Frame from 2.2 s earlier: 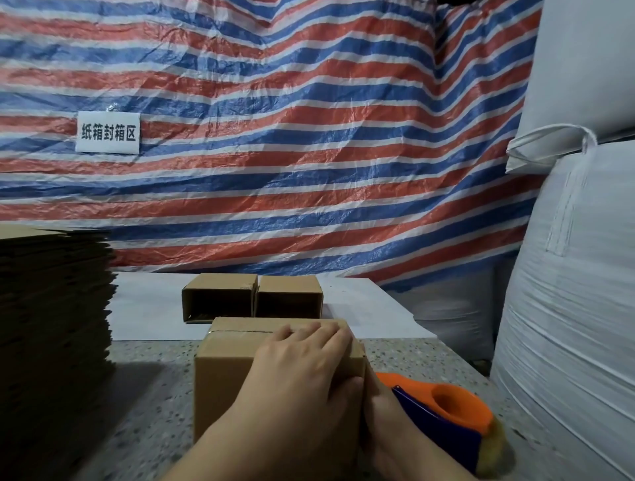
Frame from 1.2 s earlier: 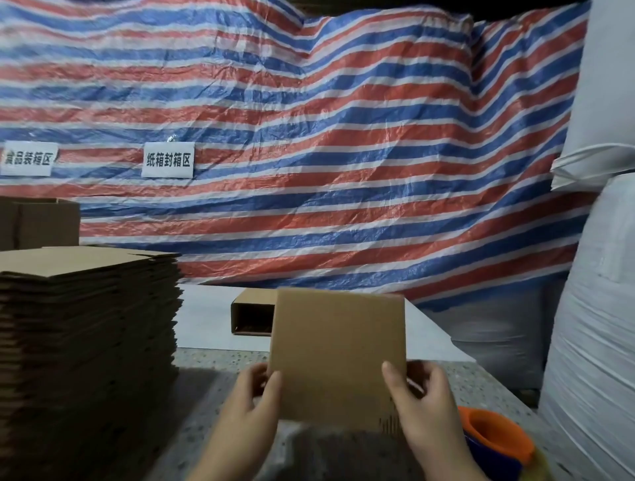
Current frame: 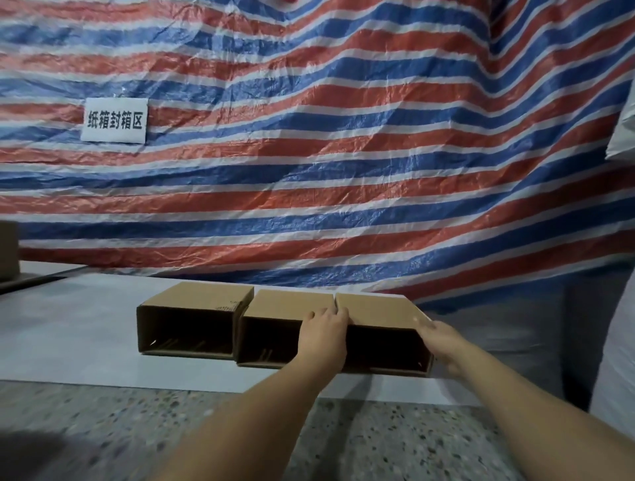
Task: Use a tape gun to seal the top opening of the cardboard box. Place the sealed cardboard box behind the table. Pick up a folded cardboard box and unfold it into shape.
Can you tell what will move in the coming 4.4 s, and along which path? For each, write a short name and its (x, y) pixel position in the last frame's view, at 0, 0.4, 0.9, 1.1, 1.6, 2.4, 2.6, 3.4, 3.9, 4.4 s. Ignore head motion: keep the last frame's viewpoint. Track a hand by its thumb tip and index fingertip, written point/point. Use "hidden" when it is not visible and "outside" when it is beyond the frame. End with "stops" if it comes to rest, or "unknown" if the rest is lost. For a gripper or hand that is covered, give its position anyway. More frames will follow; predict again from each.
left hand: (337, 333)/(342, 321) (348, 306)/(340, 303) outside outside outside unknown
right hand: (413, 315)/(420, 328) (446, 305)/(445, 326) (277, 299)/(289, 350) (164, 276)/(160, 347) (59, 322)/(47, 389) (541, 6)/(391, 195) (471, 305)/(405, 375) (414, 353)/(369, 397) (400, 377)/(342, 386) (387, 371)/(299, 446)

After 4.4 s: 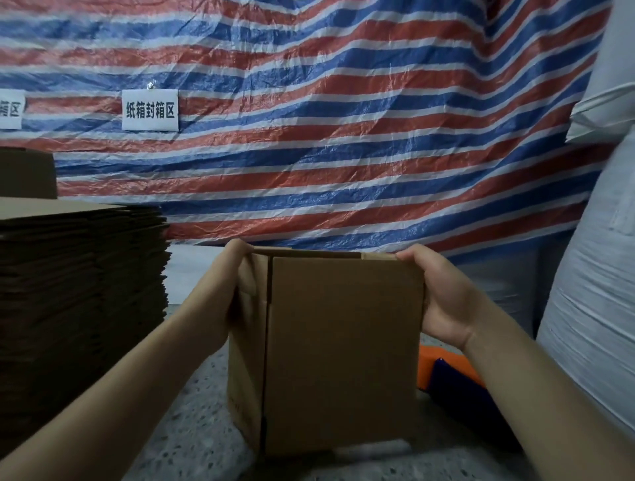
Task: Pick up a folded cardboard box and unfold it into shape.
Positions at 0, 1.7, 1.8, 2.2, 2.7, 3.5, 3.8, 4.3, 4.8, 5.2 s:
brown cardboard box: (327, 352) (338, 355) (340, 353) (340, 353) (340, 355) (338, 358) (339, 361) (339, 375) (344, 378) (346, 382)
left hand: (256, 255)/(277, 271) (286, 295)/(281, 274) (285, 297)/(274, 280) (288, 269)/(298, 294) (267, 254)/(293, 296) (286, 294)/(272, 272) (287, 292)/(267, 249) (283, 300)/(290, 302) (361, 330)/(358, 279) (358, 333)/(353, 304)

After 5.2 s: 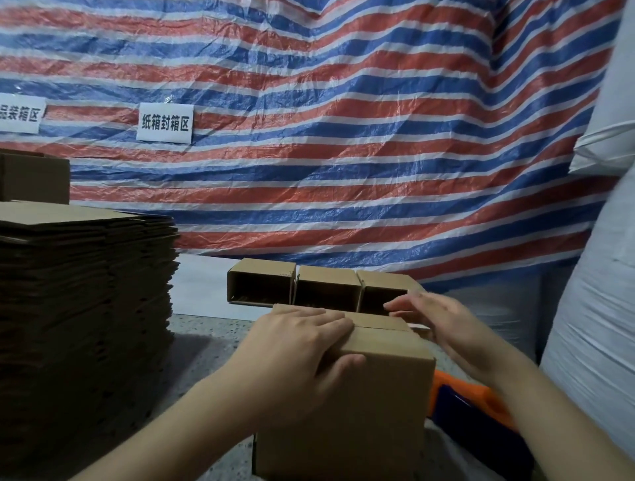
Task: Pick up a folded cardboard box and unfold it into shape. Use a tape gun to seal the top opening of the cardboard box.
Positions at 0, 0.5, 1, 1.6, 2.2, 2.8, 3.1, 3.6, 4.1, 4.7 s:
brown cardboard box: (352, 402) (350, 405) (350, 404) (354, 386) (355, 387) (346, 381) stops
orange and blue tape gun: (478, 415) (482, 426) (461, 341) (377, 221) (319, 253) (273, 256) (268, 263) (337, 268) (338, 276) (336, 277)
left hand: (368, 353)/(361, 323) (368, 352)/(363, 317) (367, 352)/(361, 309) (364, 352)/(359, 311) (360, 329)/(351, 330) (282, 268)/(292, 276) (281, 270)/(295, 267) (264, 283)/(275, 287) (263, 279)/(257, 304) (263, 309)/(256, 335)
right hand: (402, 294)/(385, 313) (432, 397)/(470, 404) (447, 323)/(465, 357) (397, 193)/(397, 231) (349, 215)/(361, 257) (321, 227)/(342, 258) (315, 230)/(338, 260) (326, 225)/(358, 264) (327, 261)/(364, 275) (320, 267)/(352, 281)

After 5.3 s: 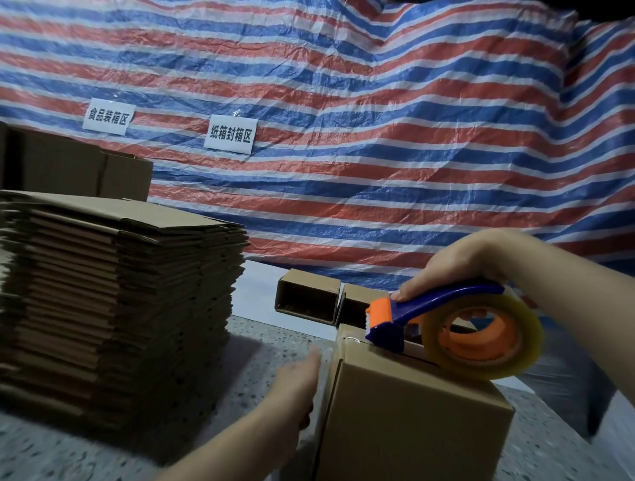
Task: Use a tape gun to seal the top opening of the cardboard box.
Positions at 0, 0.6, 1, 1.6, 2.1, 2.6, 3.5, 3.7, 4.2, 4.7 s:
brown cardboard box: (412, 417) (413, 415) (417, 413) (419, 419) (420, 417) (422, 426) (402, 418) stops
orange and blue tape gun: (461, 327) (484, 326) (510, 324) (555, 328) (620, 363) outside outside outside (633, 480) outside
left hand: (319, 337)/(325, 367) (332, 314)/(346, 328) (357, 334)/(353, 333) (394, 366)/(375, 318) (401, 371)/(376, 331) (457, 414)/(410, 358) (520, 428)/(478, 365) (525, 429)/(490, 362) (524, 425)/(491, 369) (519, 424)/(488, 371)
right hand: (394, 297)/(420, 314) (394, 296)/(420, 312) (394, 296)/(421, 309) (402, 297)/(441, 309) (477, 333)/(514, 345) (484, 335)/(510, 343) (546, 358)/(580, 384) (551, 375)/(604, 400) (513, 446)/(543, 438) (501, 359)/(474, 393)

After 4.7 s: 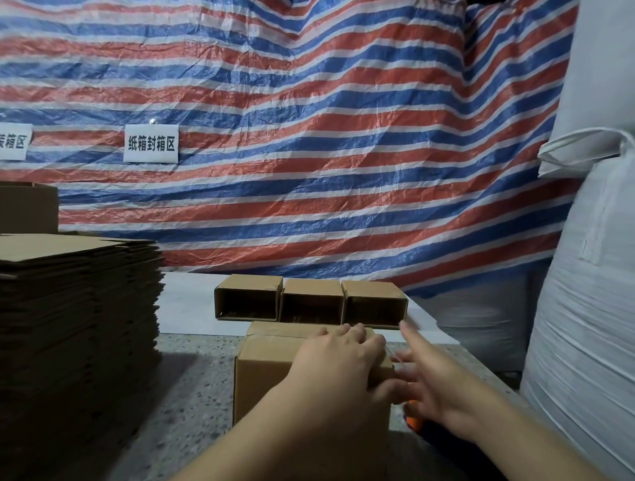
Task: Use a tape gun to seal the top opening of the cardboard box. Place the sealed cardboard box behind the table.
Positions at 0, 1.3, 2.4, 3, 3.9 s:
brown cardboard box: (308, 399) (316, 344) (259, 254) (251, 266) (245, 264)
left hand: (402, 378)/(383, 336) (241, 350)/(249, 359) (224, 238)/(232, 243) (226, 256)/(224, 255) (210, 229)/(204, 243)
right hand: (394, 323)/(381, 359) (369, 357)/(367, 367) (286, 241)/(292, 251) (273, 253)/(281, 264) (287, 227)/(280, 239)

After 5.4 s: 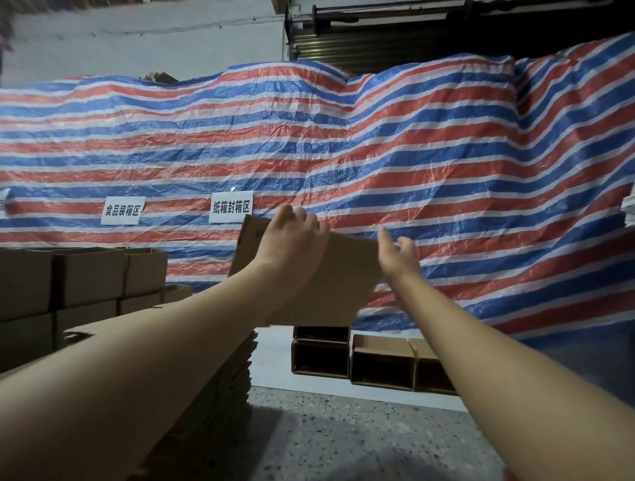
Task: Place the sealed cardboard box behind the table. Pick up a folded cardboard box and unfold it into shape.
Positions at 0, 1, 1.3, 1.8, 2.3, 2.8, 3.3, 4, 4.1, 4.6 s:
brown cardboard box: (313, 276) (381, 445) (386, 449) (389, 442) (381, 446) (390, 447) (390, 446) (402, 442) (405, 442) (401, 448)
left hand: (310, 232)/(312, 223) (326, 354)/(331, 358) (329, 348)/(326, 363) (336, 349)/(334, 357) (334, 366)/(357, 387) (330, 354)/(354, 374) (341, 362)/(361, 385) (354, 381)/(351, 369) (355, 380)/(349, 367) (350, 389)/(359, 389)
right hand: (381, 225)/(390, 240) (448, 363)/(443, 380) (446, 366)/(434, 379) (449, 359)/(437, 379) (434, 378)/(419, 387) (448, 376)/(420, 394) (457, 371)/(420, 382) (453, 383)/(424, 396) (450, 383)/(423, 403) (429, 396)/(424, 409)

